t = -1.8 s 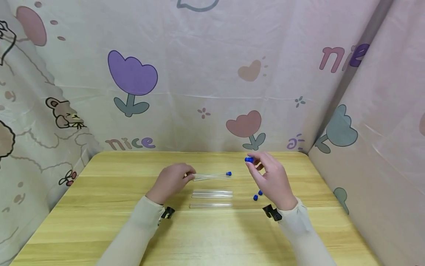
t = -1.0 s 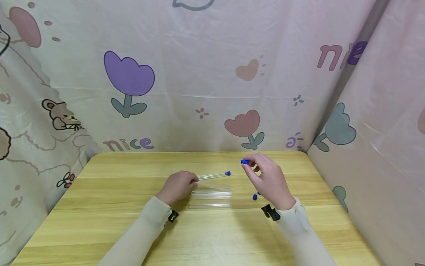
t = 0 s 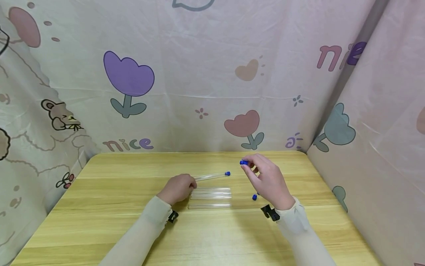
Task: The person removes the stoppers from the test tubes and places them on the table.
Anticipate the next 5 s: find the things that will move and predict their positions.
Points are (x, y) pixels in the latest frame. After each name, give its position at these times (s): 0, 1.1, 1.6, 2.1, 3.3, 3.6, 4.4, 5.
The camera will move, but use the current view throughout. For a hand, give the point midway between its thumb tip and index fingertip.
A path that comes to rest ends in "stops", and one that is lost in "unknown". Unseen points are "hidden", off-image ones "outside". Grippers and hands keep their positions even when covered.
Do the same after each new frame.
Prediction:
blue stopper: (244, 163) (244, 162) (242, 165) (245, 167) (251, 185) (252, 190) stops
left hand: (190, 190) (177, 162) (179, 165) (179, 168) stops
right hand: (238, 166) (239, 166) (238, 169) (240, 169) (250, 189) (242, 176) (234, 171) (235, 169)

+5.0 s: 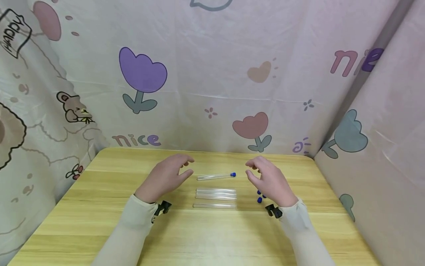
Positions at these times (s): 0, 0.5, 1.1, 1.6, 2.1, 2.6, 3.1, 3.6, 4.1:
clear test tube: (214, 177) (214, 177) (214, 177) (216, 176) (216, 176) (219, 167) stops
blue stopper: (233, 174) (233, 174) (233, 174) (234, 174) (234, 173) (240, 163) (248, 163) (247, 166) (245, 168)
left hand: (188, 168) (190, 169) (193, 179) (194, 181) (194, 182) (194, 174) stops

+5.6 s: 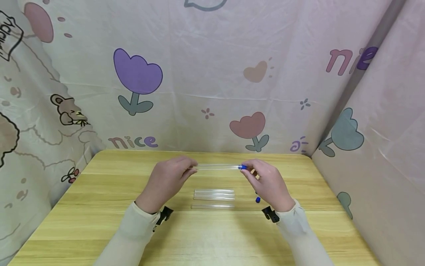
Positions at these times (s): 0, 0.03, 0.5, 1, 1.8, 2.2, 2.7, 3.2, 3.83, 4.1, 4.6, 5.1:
clear test tube: (217, 167) (217, 167) (216, 168) (216, 168) (215, 170) (217, 170) (216, 167) (217, 167) (217, 167) (217, 167) (215, 164) (215, 178)
blue stopper: (244, 167) (244, 167) (241, 171) (242, 169) (239, 175) (242, 170) (242, 170) (243, 168) (244, 169) (244, 169) (247, 165) (247, 164)
left hand: (192, 170) (192, 170) (191, 168) (192, 170) (190, 168) (192, 172) (191, 169) (191, 169) (191, 170) (191, 170) (189, 167) (196, 178)

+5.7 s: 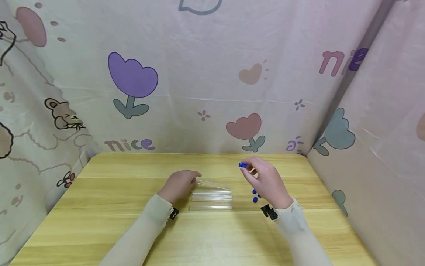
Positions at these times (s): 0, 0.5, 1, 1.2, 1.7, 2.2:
left hand: (194, 182) (193, 188) (191, 186) (191, 177) (188, 167) unknown

